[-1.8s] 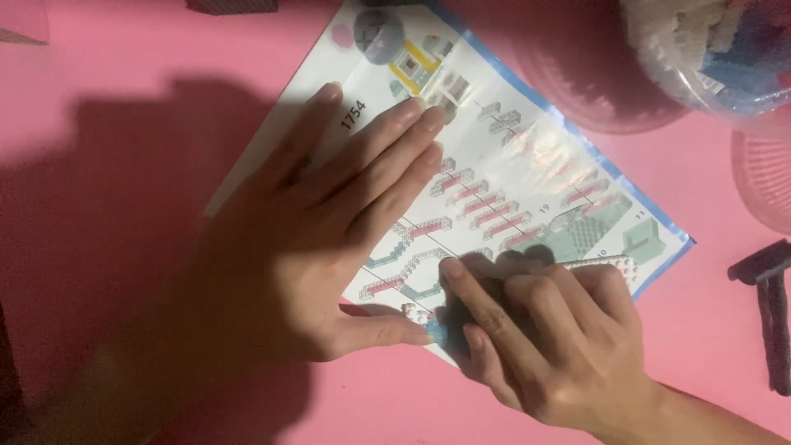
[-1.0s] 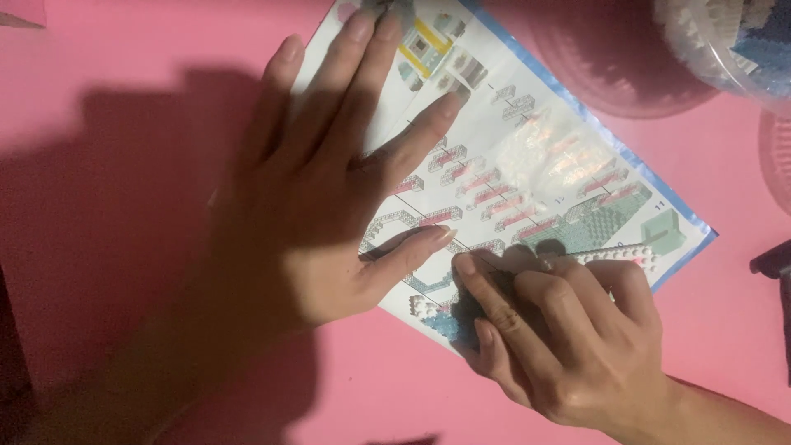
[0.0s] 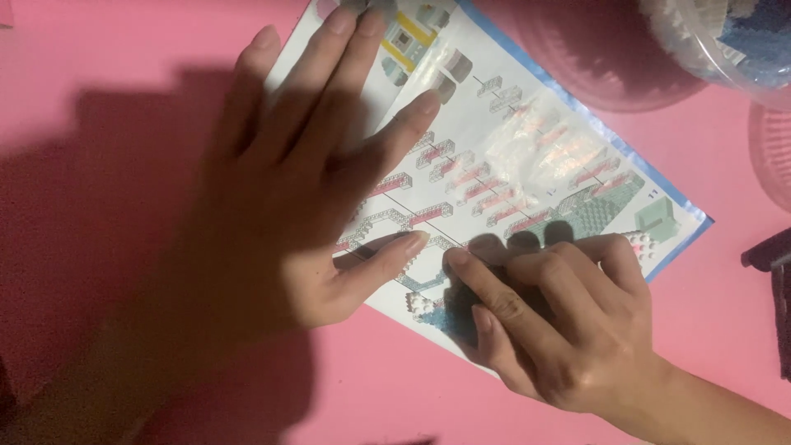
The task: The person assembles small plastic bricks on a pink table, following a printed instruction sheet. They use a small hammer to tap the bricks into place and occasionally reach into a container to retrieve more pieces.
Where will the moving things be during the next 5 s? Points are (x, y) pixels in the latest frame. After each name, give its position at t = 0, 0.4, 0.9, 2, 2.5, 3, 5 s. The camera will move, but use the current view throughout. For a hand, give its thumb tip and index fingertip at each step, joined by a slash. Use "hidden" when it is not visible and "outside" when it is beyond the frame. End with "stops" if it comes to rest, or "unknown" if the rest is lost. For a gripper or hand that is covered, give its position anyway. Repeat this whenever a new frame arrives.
blue, white and pink brick assembly: (628, 242) (628, 242) (628, 242) (593, 253) (620, 287) (592, 314) (592, 314)
left hand: (420, 237)/(434, 97) (409, 226)/(432, 110) (426, 235)/(436, 101) (435, 230)/(432, 98) (435, 230)/(431, 99) (438, 231)/(434, 100) (445, 247)/(442, 120)
right hand: (488, 315)/(458, 255) (490, 316)/(461, 260) (480, 305)/(455, 256) (471, 295)/(456, 252) (475, 309)/(456, 251) (476, 308)/(458, 252) (577, 431)/(622, 401)

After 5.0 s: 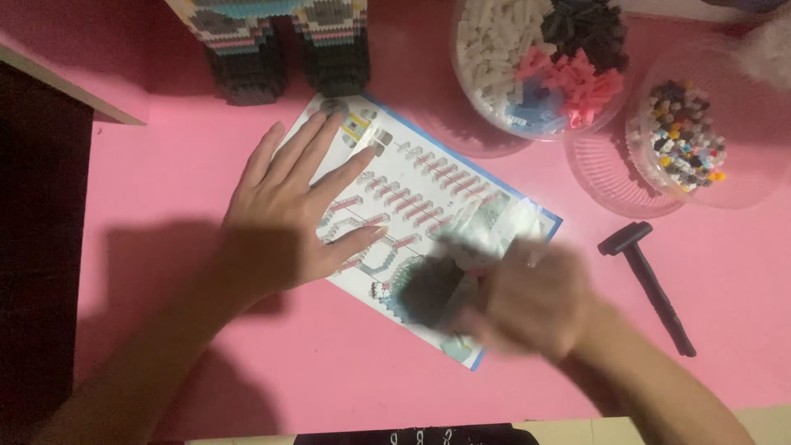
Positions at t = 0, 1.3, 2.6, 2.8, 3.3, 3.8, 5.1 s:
left hand: (382, 227)/(371, 153) (459, 79)/(461, 118) (456, 88)/(466, 125) (451, 92)/(463, 124) (451, 94)/(457, 127) (453, 89)/(445, 131) (406, 49)/(457, 129)
right hand: (465, 328)/(505, 323) (566, 48)/(557, 45) (551, 48)/(540, 44) (508, 70)/(482, 66) (515, 79)/(525, 106) (522, 90)/(544, 86) (485, 95)/(477, 69)

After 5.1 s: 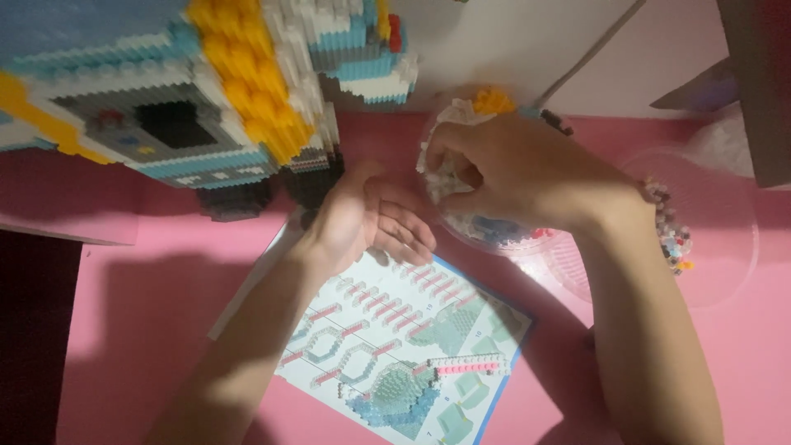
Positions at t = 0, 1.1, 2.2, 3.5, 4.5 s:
small white brick: hidden (423, 197) (310, 282) (387, 256) (383, 249)
left hand: (376, 158)/(427, 228) (392, 174)/(450, 212) (295, 223)/(369, 243) (365, 191)/(424, 227) (373, 193)/(434, 221)
right hand: (447, 207)/(440, 180) (439, 204)/(437, 209) (357, 157)/(359, 164) (453, 149)/(452, 144) (537, 166)/(543, 177)

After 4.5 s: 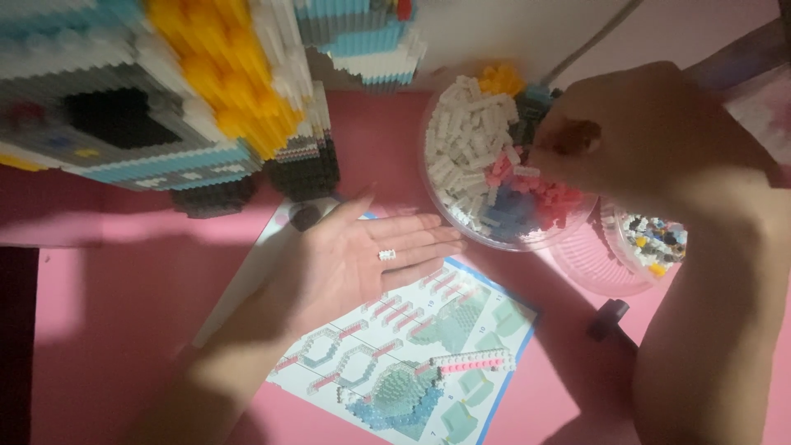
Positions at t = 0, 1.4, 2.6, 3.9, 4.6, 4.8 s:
left hand: (376, 195)/(441, 222) (378, 191)/(432, 221) (377, 191)/(427, 224) (373, 187)/(422, 221) (373, 188)/(438, 221) (373, 188)/(441, 222)
right hand: (554, 162)/(559, 173) (501, 176)/(519, 169) (504, 178)/(522, 184) (507, 204)/(527, 192) (515, 173)/(551, 179) (510, 145)/(521, 164)

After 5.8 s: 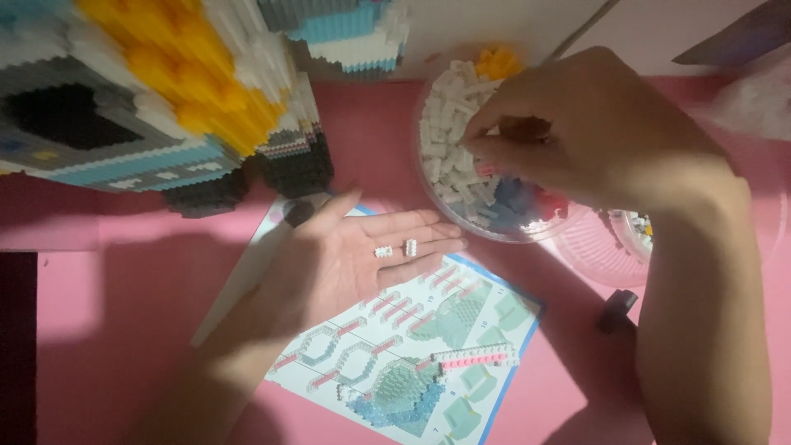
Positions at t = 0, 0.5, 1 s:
left hand: (365, 184)/(438, 217) (368, 185)/(431, 217) (367, 190)/(423, 220)
right hand: (487, 151)/(486, 159) (491, 182)/(517, 182) (472, 184)/(511, 188)

